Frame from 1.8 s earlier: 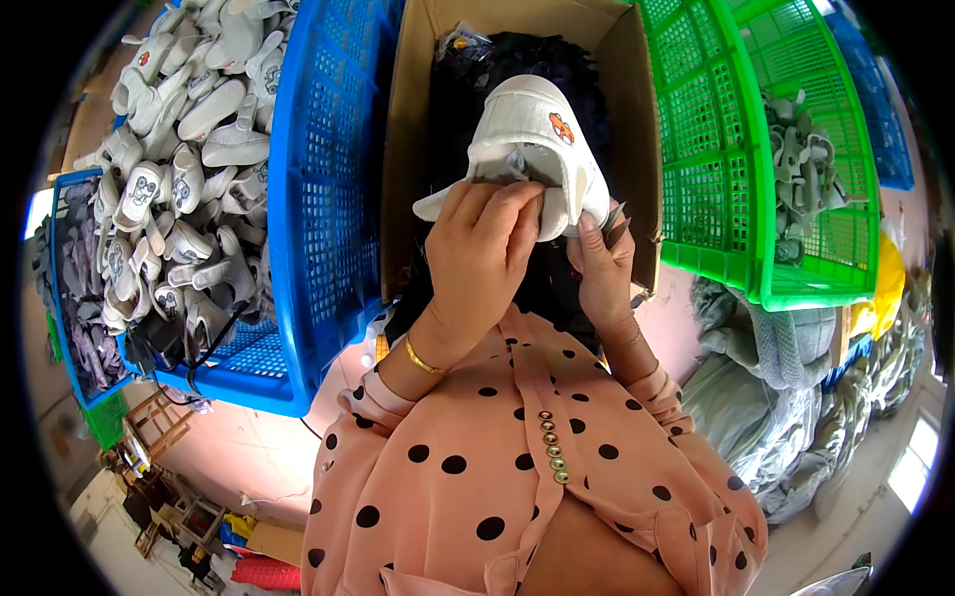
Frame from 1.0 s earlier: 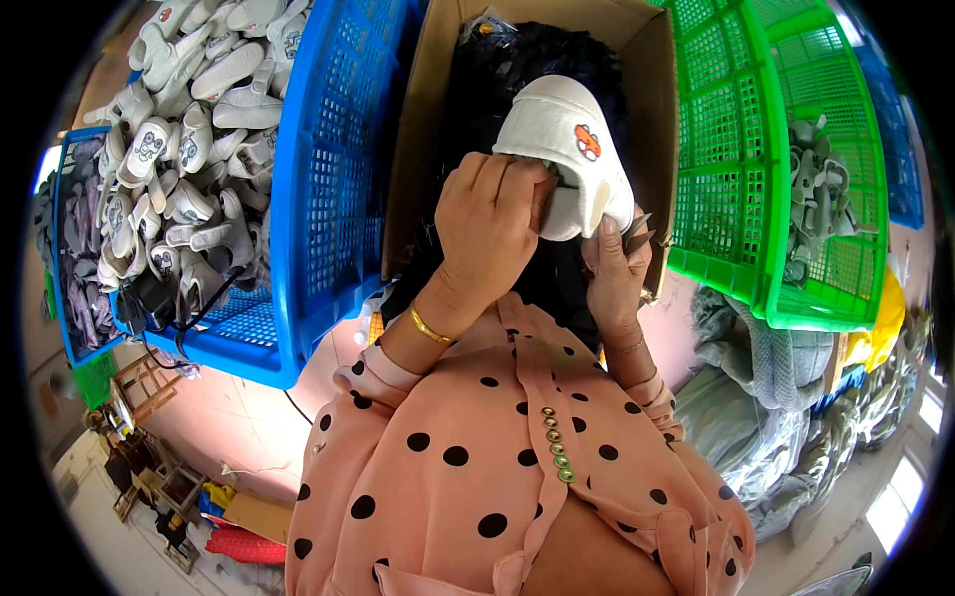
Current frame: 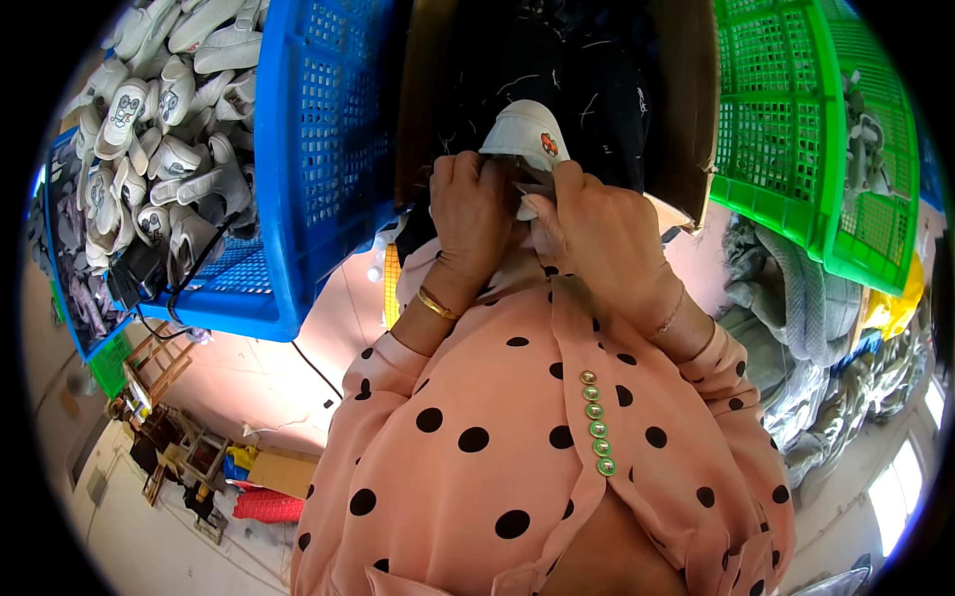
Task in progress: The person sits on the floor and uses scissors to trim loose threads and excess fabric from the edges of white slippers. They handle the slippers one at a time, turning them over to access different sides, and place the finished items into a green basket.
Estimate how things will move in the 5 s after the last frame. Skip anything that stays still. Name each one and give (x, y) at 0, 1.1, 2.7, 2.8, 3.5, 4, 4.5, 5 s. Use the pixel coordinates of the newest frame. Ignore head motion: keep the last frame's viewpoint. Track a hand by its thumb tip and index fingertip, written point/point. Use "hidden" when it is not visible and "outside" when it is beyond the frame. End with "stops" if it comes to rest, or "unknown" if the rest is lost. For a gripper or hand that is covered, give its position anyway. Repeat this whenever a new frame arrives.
white slipper with orange patch: (527, 149) (542, 162) (527, 154) (526, 153) (536, 158) (562, 163) (914, 162) (884, 137)
small thread scissors: (534, 182) (517, 199) hidden hidden hidden hidden (859, 198) (574, 193)
left hand: (502, 187)/(506, 169) (513, 234)/(517, 223) (507, 199)/(499, 194) (507, 200)/(502, 193) (473, 184)/(471, 177) (509, 197)/(501, 193) (209, 179)/(215, 158) outside
right hand: (534, 207)/(570, 195) (550, 226)/(560, 215) (563, 212)/(554, 208) (563, 212)/(554, 209) (558, 217)/(565, 206) (574, 187)/(590, 159) (874, 186)/(858, 166) (567, 200)/(567, 223)

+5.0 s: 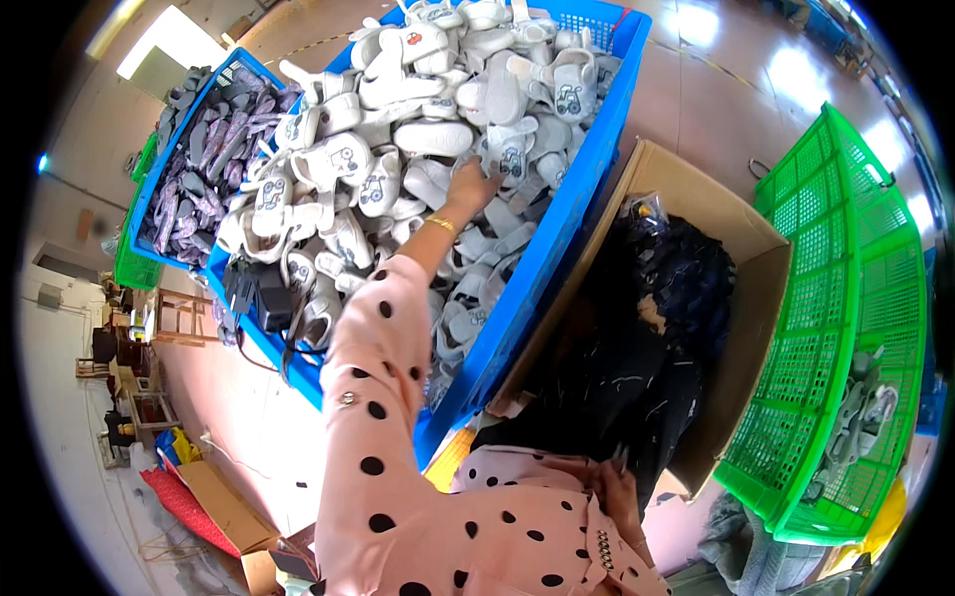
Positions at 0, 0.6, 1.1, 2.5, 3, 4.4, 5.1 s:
white slipper with train print: (509, 150) (523, 154) (639, 431) (616, 495) (610, 491) (622, 489) (624, 490)
small thread scissors: (619, 459) (664, 441) (716, 417) (652, 495) (639, 489) (633, 494) (638, 476)
left hand: (500, 177)/(483, 159) (498, 148)/(500, 128) (623, 441)/(665, 421) (623, 485)/(639, 464) (628, 466)/(627, 454) (620, 460)/(617, 457) (632, 453)/(631, 453)
right hand: (613, 462)/(605, 477) (643, 439)/(629, 453) (704, 413)/(669, 415) (630, 496)/(620, 505) (620, 492)/(613, 505) (616, 488)/(598, 499) (626, 483)/(645, 488)

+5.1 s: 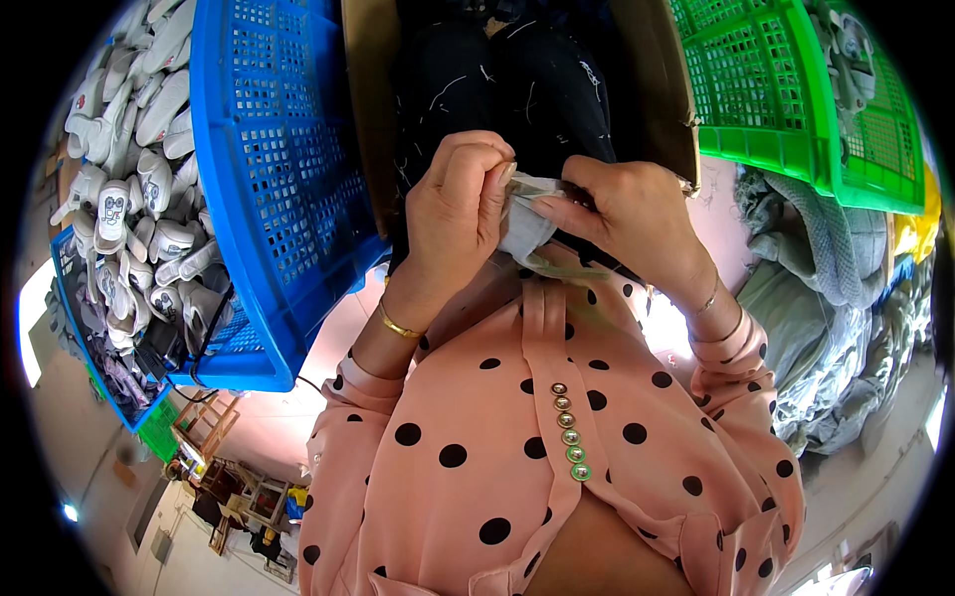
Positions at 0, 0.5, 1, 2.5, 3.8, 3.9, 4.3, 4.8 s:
white slipper with train print: (530, 221) (544, 208) (554, 211) (552, 215) (552, 212) (551, 212) (540, 217) (541, 214)
small thread scissors: (555, 188) (567, 157) (596, 171) (599, 179) stops
left hand: (506, 161)/(503, 162) (483, 128)/(497, 138) (529, 210)/(531, 180) (533, 198)/(531, 188) (522, 184)/(517, 187) (525, 184)/(520, 188) (507, 197)/(510, 184) (509, 155)/(524, 173)
right hand: (541, 207)/(587, 200) (547, 195)/(561, 151) (574, 194)/(578, 160) stops

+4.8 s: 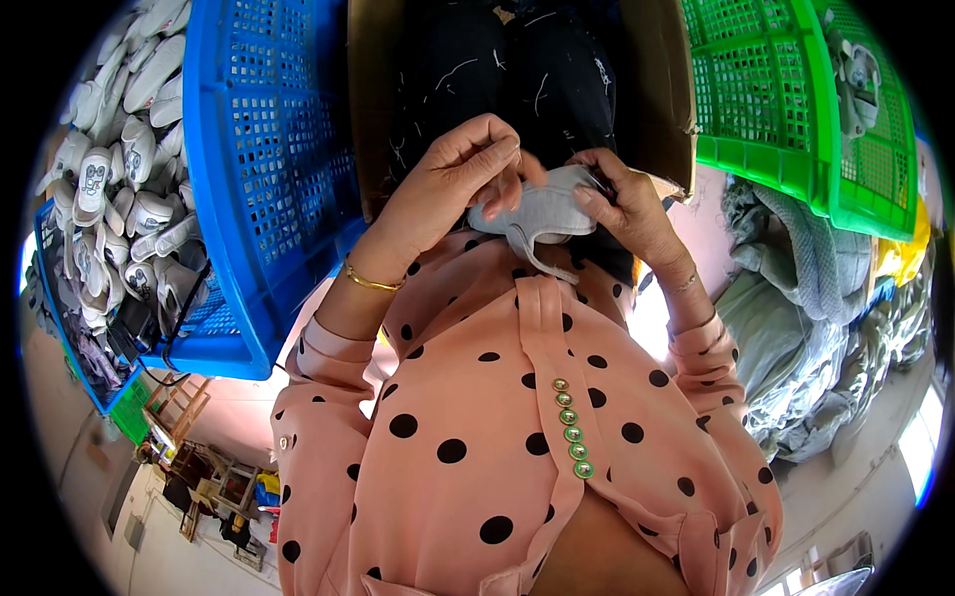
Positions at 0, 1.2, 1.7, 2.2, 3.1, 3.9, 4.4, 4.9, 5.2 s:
white slipper with train print: (537, 207) (550, 221) (540, 213) (530, 229) (515, 291) stops
small thread scissors: (600, 182) (558, 179) (552, 128) (593, 180) (566, 232) stops
left hand: (514, 144)/(527, 164) (540, 163)/(527, 196) (496, 232)/(502, 182) (511, 180)/(517, 178) (497, 218)/(505, 234) stops
right hand: (570, 194)/(576, 162) (557, 199)/(599, 182) (549, 141)/(590, 136) (556, 190)/(564, 160) (554, 255)/(598, 234) (544, 249)/(587, 226) (546, 253)/(592, 229) (549, 252)/(602, 239) (546, 250)/(595, 231)

